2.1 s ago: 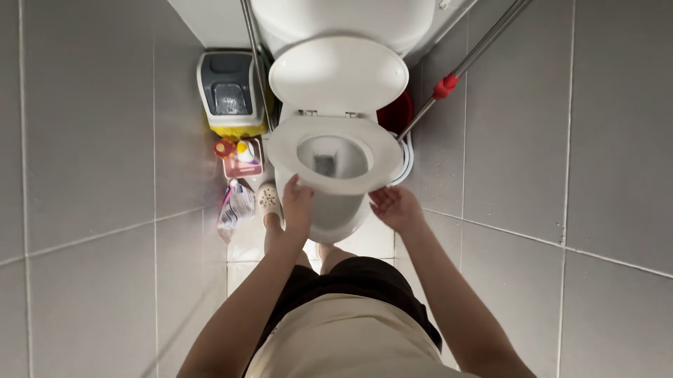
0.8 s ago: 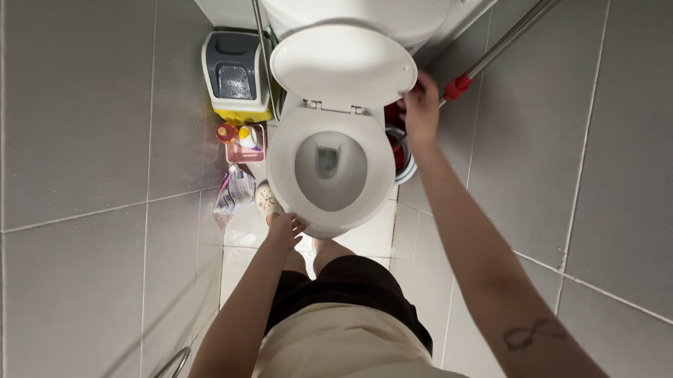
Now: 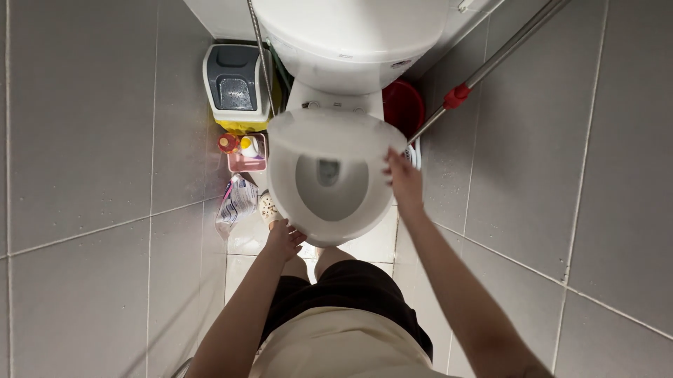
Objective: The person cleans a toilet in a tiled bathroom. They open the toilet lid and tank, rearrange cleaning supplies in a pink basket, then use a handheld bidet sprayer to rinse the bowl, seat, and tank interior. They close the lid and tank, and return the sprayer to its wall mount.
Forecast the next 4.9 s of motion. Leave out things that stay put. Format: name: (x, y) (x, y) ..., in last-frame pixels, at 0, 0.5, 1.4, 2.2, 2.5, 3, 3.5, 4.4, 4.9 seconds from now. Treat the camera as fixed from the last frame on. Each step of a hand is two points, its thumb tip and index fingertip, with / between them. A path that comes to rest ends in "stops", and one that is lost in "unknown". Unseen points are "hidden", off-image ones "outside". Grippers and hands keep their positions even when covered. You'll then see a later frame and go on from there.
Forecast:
white oval toilet lid: (336, 134) (333, 178) (340, 177) (338, 174) (341, 178) (358, 90) stops
white tank lid with chrome button: (349, 21) (349, 21) (349, 21) (349, 21) (349, 21) (349, 21) outside (359, 37) (350, 143)
left hand: (289, 218)/(301, 223) (283, 219)/(301, 231) (310, 250)/(312, 239) (306, 236)/(302, 214) (312, 226)/(298, 208) (271, 71)/(268, 64) (277, 15)/(276, 14) (289, 33)/(280, 29) (293, 152)/(290, 144)
right hand: (393, 157)/(388, 153) (373, 221)/(372, 224) (368, 229)/(366, 235) (369, 227)/(368, 232) (370, 223)/(369, 228) (461, 78)/(463, 77) (435, 24)/(435, 35) (439, 123)/(436, 129) (408, 179)/(403, 183)

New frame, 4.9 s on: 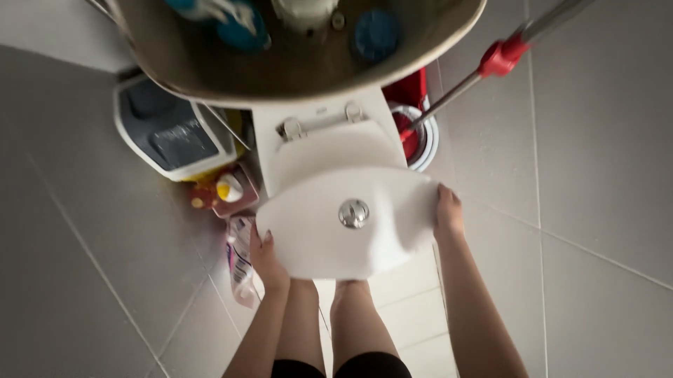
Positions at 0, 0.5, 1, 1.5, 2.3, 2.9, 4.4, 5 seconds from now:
white tank lid with chrome button: (349, 222) (351, 195) (347, 211) (356, 236) (357, 240) (358, 235) (364, 214) (374, 210)
left hand: (267, 235)/(258, 217) (279, 200)/(278, 190) (296, 208)/(278, 201) (303, 236)/(280, 233) (306, 237)/(285, 239) (307, 235)/(283, 234) (285, 194)/(275, 176) (336, 55)/(337, 2)
right hand: (443, 186)/(435, 186) (432, 160)/(424, 158) (426, 161)/(444, 140) (368, 58)/(345, 9) (384, 74)/(361, 26) (377, 78)/(356, 10) (374, 86)/outside (349, 69)/(364, 5)

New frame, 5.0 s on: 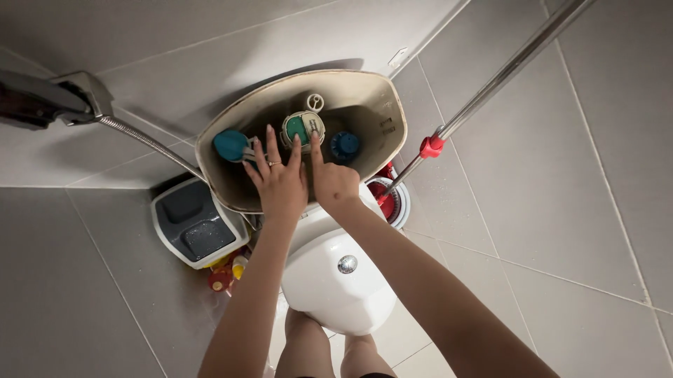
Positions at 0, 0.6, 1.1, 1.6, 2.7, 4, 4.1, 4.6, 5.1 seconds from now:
white tank lid with chrome button: (341, 269) (341, 269) (341, 269) (341, 269) (344, 267) (349, 272) (352, 270) (295, 144) (275, 107)
left hand: (302, 166)/(299, 138) (304, 168)/(298, 135) (301, 170)/(294, 134) (312, 144)/(288, 145) (301, 268)/(289, 252) (291, 292)/(271, 286) (289, 290)/(268, 282) (201, 156)/(184, 159) (186, 125)/(174, 134)
right hand: (314, 171)/(318, 134) (307, 170)/(320, 136) (306, 173)/(315, 135) (311, 183)/(321, 137) (376, 248)/(377, 230) (429, 245)/(421, 243) (441, 239)/(430, 241) (421, 104)/(416, 120) (392, 60)/(391, 78)

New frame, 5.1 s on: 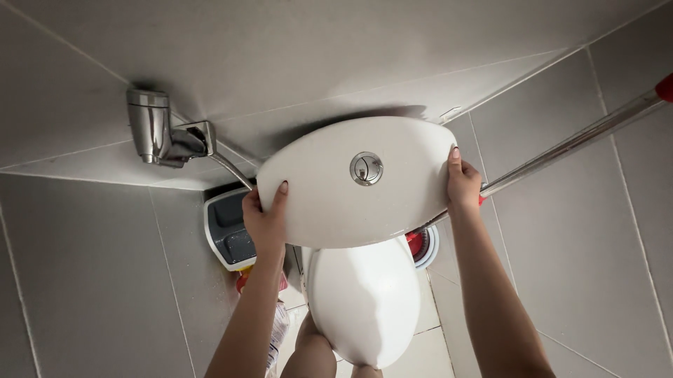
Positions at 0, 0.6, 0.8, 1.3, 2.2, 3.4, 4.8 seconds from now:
white oval toilet lid: (364, 299) (364, 299) (364, 299) (364, 299) (364, 299) (374, 330) (419, 330)
white tank lid with chrome button: (360, 181) (359, 178) (357, 181) (358, 178) (328, 236) stops
left hand: (283, 185)/(266, 188) (296, 187)/(264, 184) (296, 189)/(264, 184) (288, 182)/(265, 174) (323, 347)/(314, 346) outside/(389, 373) (390, 275)/(400, 262)
right hand: (455, 150)/(448, 160) (454, 148)/(449, 160) (452, 153)/(447, 163) (447, 157)/(449, 162) (425, 322)/(425, 321) (426, 327)/(428, 339) (445, 237)/(446, 250)

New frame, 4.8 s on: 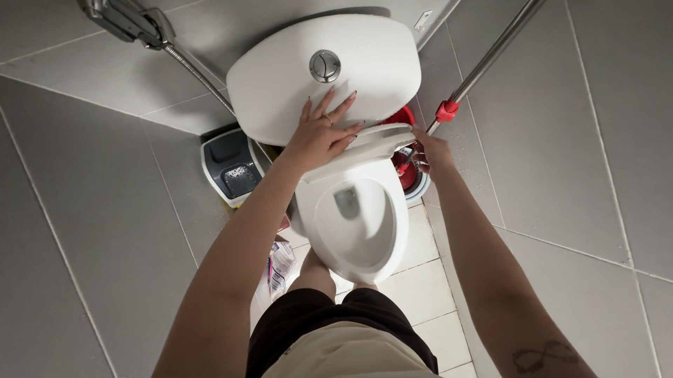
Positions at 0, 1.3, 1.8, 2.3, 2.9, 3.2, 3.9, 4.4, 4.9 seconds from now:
white toilet seat ring: (357, 150) (213, 138) stops
white oval toilet lid: (355, 136) (211, 135) stops
left hand: (351, 140)/(361, 131) (279, 351)/(274, 345) (255, 372)/(258, 357) outside unknown
right hand: (414, 127)/(415, 143) (392, 291)/(393, 285) (318, 293)/(321, 287) outside unknown

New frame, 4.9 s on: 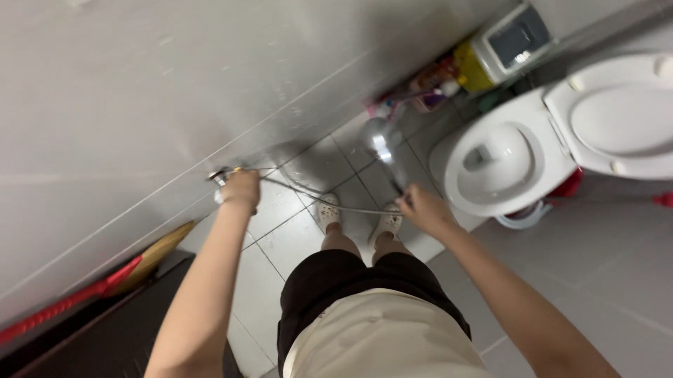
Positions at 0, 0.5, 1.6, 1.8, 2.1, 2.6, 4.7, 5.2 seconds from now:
chrome handheld shower head with hose: (387, 155) (506, 186) (489, 192) (483, 179) (499, 188) (521, 194) (529, 161) (567, 143)
left hand: (251, 186)/(253, 179) (238, 193)/(226, 180) (491, 171)/(483, 184) (499, 175)/(480, 178) (502, 191)/(487, 175) (529, 195)/(510, 186) unknown
right hand: (397, 202)/(408, 197) (473, 216)/(481, 219) (475, 215)/(473, 222) (464, 211)/(462, 204) (477, 177)/(469, 176) (487, 174)/(477, 170) (505, 178)/(509, 181) (528, 160)/(528, 162)

